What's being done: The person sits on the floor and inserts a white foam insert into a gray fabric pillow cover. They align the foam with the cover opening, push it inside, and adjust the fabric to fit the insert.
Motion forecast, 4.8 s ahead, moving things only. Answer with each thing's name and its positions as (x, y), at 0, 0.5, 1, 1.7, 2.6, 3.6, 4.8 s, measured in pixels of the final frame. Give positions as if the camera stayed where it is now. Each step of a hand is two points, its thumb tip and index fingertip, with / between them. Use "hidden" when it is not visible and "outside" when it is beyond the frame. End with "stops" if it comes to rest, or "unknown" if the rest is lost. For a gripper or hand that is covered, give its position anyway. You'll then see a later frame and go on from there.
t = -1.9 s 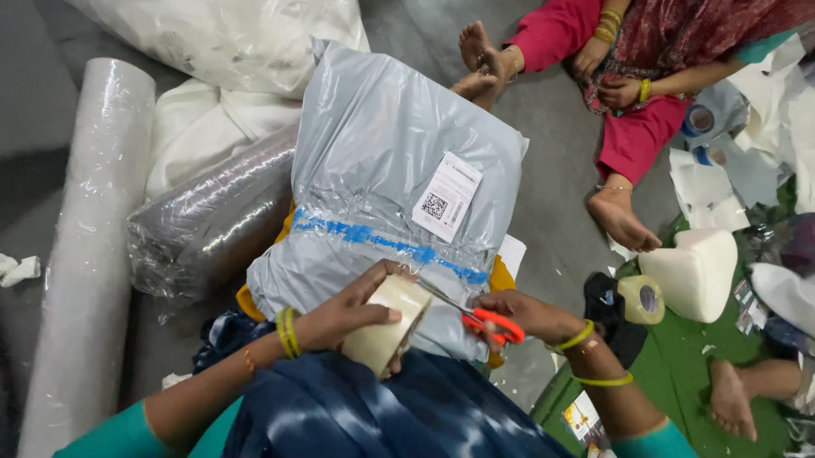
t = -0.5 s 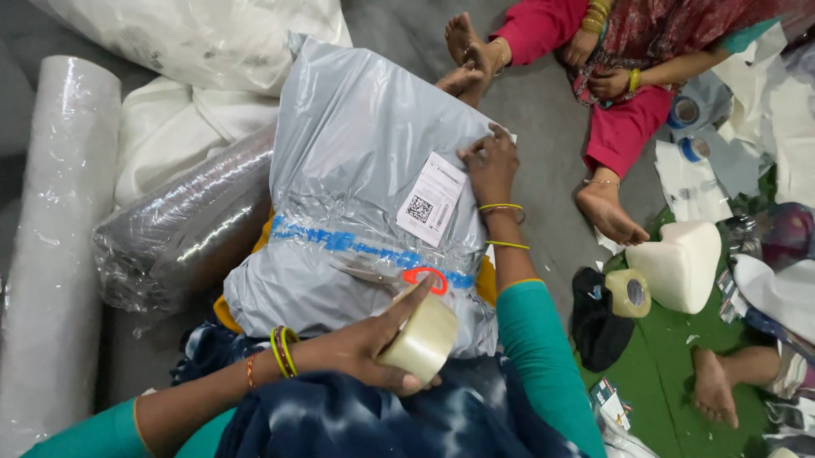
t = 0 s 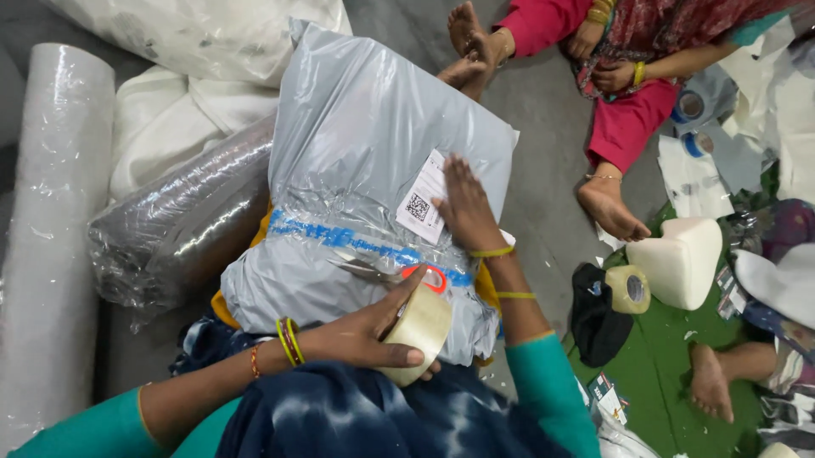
clear packing tape roll: (415, 333) (414, 334) (412, 336) (399, 339) (397, 354) (406, 338) (384, 322)
orange-handled scissors: (405, 276) (405, 276) (451, 341) (499, 344) (486, 339) (362, 289) hidden
left hand: (417, 359)/(425, 270) (417, 355)/(425, 267) (417, 356)/(425, 267) (412, 303)/(420, 305) (398, 358)/(423, 302) (401, 390)/(425, 271) (393, 287)/(398, 272)
right hand: (436, 202)/(449, 162) (457, 294)/(452, 274) (449, 345)/(449, 317) (512, 350)/(488, 362) (497, 347)/(488, 362) (482, 132)/(500, 133) (413, 340)/(416, 317)

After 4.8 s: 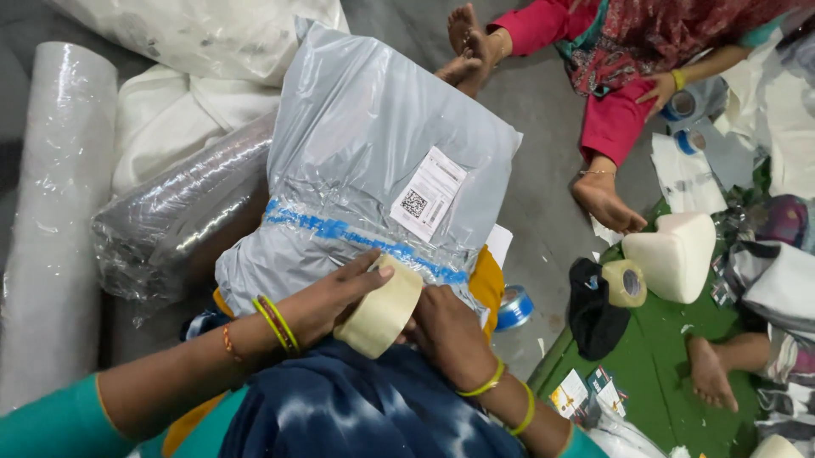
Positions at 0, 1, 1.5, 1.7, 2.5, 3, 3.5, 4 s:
gray plastic mailer parcel: (378, 191) (378, 191) (378, 191) (378, 191) (395, 186) (397, 184) (505, 73) outside
clear packing tape roll: (379, 307) (372, 305) (378, 307) (360, 295) (331, 282) (322, 241) (228, 225) (302, 258)
orange-handled scissors: hidden (455, 300) (478, 327) (566, 338) (603, 372) stops
left hand: (387, 271)/(394, 258) (379, 308)/(391, 261) (377, 335)/(397, 259) (355, 320)/(369, 241) (320, 303)/(323, 224) (299, 269)/(299, 178) (228, 263)/(224, 172) (286, 285)/(276, 201)
right hand: (409, 325)/(411, 302) (466, 299)/(456, 326) (479, 342)/(470, 344) (554, 342)/(554, 333) (449, 249)/(470, 206) (457, 277)/(434, 276) (571, 125)/(540, 116) (528, 100)/(502, 117)

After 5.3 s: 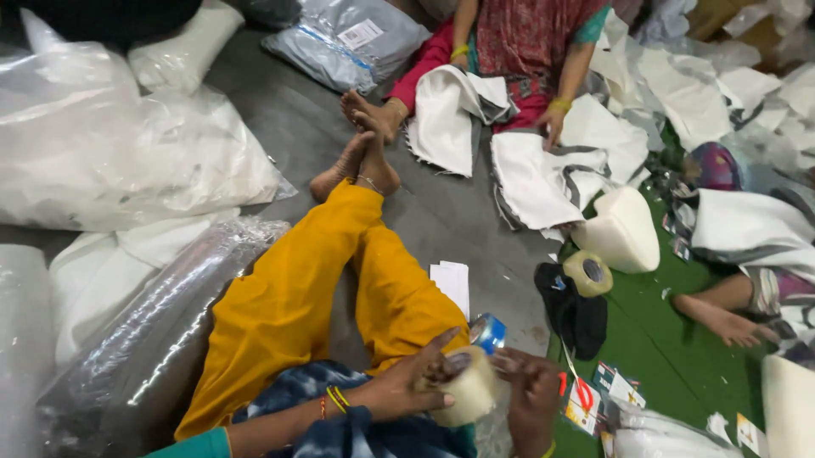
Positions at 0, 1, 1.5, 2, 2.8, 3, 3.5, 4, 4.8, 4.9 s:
clear packing tape roll: (463, 385) (505, 407) stops
plastic-wrapped gray roll: (155, 343) (155, 343) (155, 343) (150, 340) (177, 322) (189, 330) (184, 350) (175, 339) (184, 302) (184, 302)
left hand: (449, 401)/(451, 333) (426, 363)/(434, 349) (391, 326)/(393, 317) (229, 256)/(204, 235) (177, 267)/(170, 284) (170, 274)/(158, 295) (144, 317)/(138, 352) (168, 365)/(136, 366) (243, 317)/(218, 289) (267, 316)/(239, 280)

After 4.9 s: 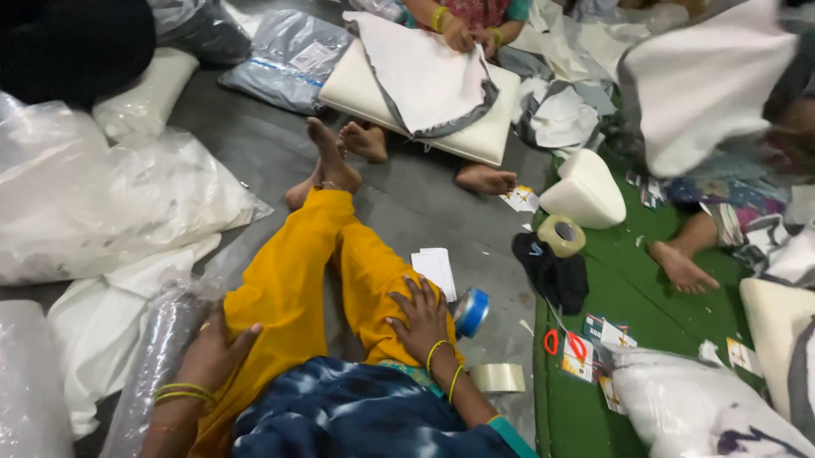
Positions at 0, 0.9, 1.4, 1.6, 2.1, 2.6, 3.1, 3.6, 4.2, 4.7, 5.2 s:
left hand: (253, 329)/(222, 299) (154, 315)/(142, 307) (127, 343)/(121, 345) (144, 344)/(123, 359) (177, 347)/(150, 362) (293, 375)/(271, 368) (293, 375)/(274, 365) (220, 379)/(213, 360) (251, 385)/(238, 374) (276, 389)/(259, 370) (276, 366)/(264, 355)
right hand: (389, 321)/(393, 294) (392, 312)/(396, 288) (391, 320)/(392, 294) (394, 308)/(395, 284) (382, 289)/(398, 261) (397, 279)/(403, 272) (399, 281)/(402, 274) (399, 285)/(405, 274) (396, 286)/(402, 274) stops

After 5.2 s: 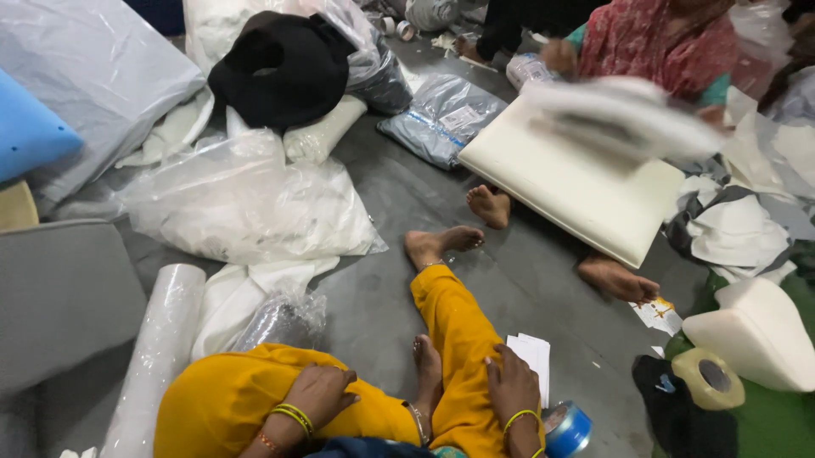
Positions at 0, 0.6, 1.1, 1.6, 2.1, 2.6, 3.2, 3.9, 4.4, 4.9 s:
left hand: (357, 399)/(350, 383) (356, 390)/(353, 376) (404, 433)/(401, 404) (409, 408)/(398, 402) (416, 417)/(412, 387) (418, 438)/(417, 420) (424, 379)/(423, 369) (436, 419)/(439, 370) (437, 408)/(413, 397) (431, 376)/(425, 344)
right hand: (489, 360)/(498, 347) (487, 362)/(497, 348) (487, 358)/(492, 352) (478, 357)/(485, 347) (457, 334)/(475, 318) (443, 325)/(464, 293) (444, 323)/(465, 296) (448, 322)/(469, 297) (449, 320)/(470, 296) (452, 317)/(470, 297)

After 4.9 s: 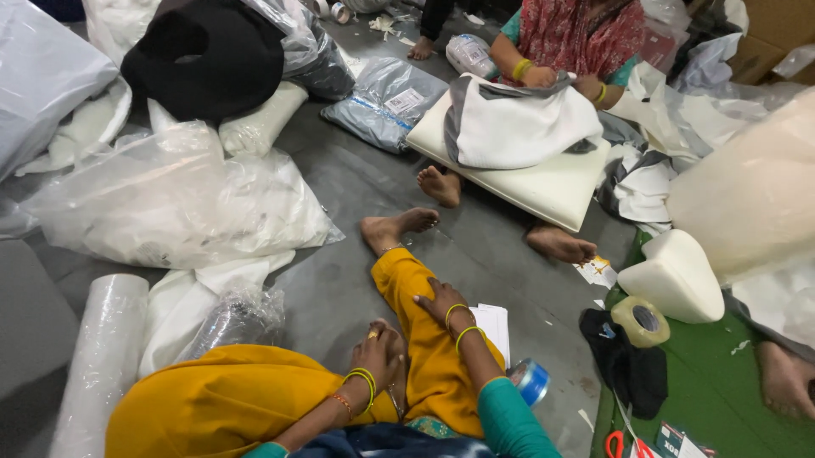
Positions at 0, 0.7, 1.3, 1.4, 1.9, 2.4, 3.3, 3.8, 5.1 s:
gray fabric pillow cover: hidden hidden hidden hidden outside outside outside (578, 288) (342, 271)
left hand: (400, 358)/(391, 328) (401, 350)/(377, 318) (398, 353)/(382, 327) (390, 356)/(374, 328) (374, 372)/(361, 337) (362, 397)/(354, 389) (387, 429)/(369, 406) (411, 361)/(411, 328) (314, 286)/(318, 271)
right hand: (416, 297)/(431, 276) (424, 284)/(438, 265) (682, 195)/(662, 178) (791, 200)/(739, 171) (808, 449)/(754, 414) outside outside (603, 364)/(618, 332) (401, 318)/(408, 283)

